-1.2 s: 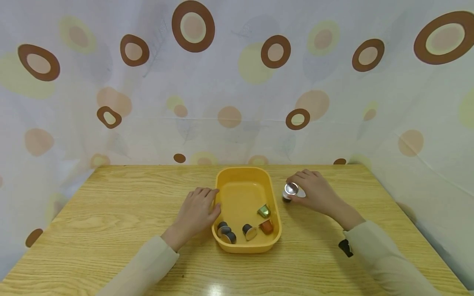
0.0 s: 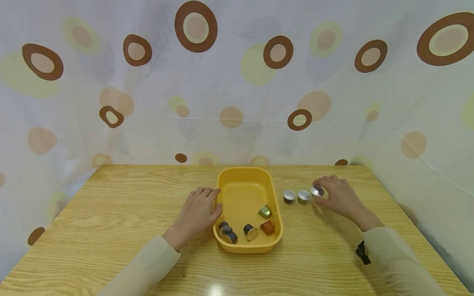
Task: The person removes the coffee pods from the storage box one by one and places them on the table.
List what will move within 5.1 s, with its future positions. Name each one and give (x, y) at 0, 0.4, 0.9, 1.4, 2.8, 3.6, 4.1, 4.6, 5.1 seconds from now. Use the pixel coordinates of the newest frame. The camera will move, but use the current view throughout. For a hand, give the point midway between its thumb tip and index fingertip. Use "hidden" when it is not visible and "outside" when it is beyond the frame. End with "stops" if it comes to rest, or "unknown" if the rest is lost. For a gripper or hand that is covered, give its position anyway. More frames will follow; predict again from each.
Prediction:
right hand: (316, 191) (317, 194) (317, 195) (318, 195) (306, 188) (285, 192) (274, 197) (266, 201) (263, 202)

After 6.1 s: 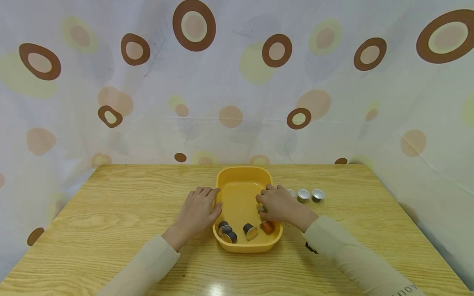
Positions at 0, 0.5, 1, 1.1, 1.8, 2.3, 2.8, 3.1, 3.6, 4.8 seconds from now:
green coffee pod: (262, 209) (262, 209) (261, 210) (261, 210) (261, 208) (260, 203) (261, 196) (263, 192) (272, 188) (291, 200)
right hand: (265, 208) (264, 209) (264, 210) (264, 210) (264, 207) (263, 201) (262, 195) (264, 193) (273, 188) (292, 199)

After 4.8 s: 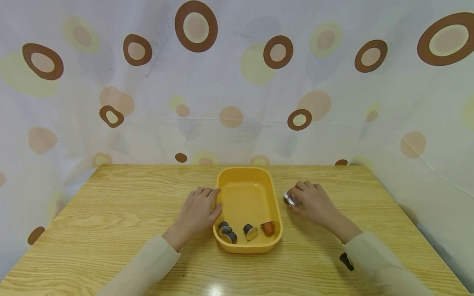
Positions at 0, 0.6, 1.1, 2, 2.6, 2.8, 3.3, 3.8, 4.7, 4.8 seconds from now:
right hand: (293, 199) (294, 204) (294, 204) (294, 203) (291, 198) (287, 198) (279, 198) (272, 203) (265, 213) (265, 215)

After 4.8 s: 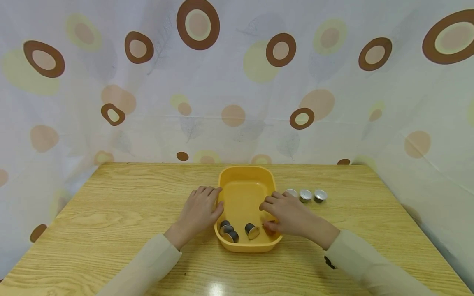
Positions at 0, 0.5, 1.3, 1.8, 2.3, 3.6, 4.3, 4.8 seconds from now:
copper-orange coffee pod: (269, 228) (268, 225) (268, 225) (267, 225) (266, 223) (266, 211) (272, 197) (284, 193)
right hand: (267, 214) (268, 220) (269, 222) (269, 223) (268, 222) (267, 210) (273, 199) (284, 193)

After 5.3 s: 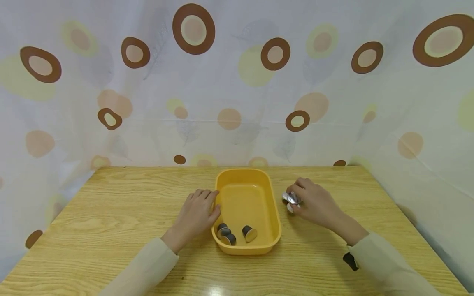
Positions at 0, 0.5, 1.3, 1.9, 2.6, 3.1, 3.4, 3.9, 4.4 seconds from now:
copper-orange coffee pod: (292, 199) (304, 202) (311, 207) (307, 208) stops
right hand: (293, 198) (303, 203) (309, 206) (306, 207) (306, 207) (307, 207) (307, 206) (303, 201) (292, 199)

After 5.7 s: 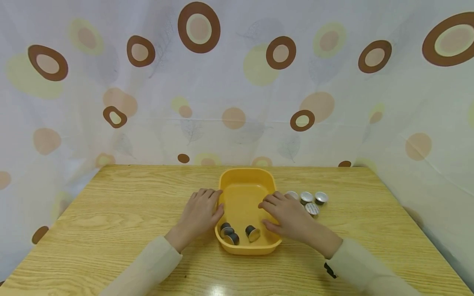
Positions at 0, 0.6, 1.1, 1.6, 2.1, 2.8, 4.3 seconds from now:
black coffee pod: (253, 233) (253, 233) (253, 233) (251, 230) (252, 228) (252, 226) (256, 221)
right hand: (266, 212) (258, 219) (253, 225) (254, 226) (256, 227) (254, 225) (258, 217)

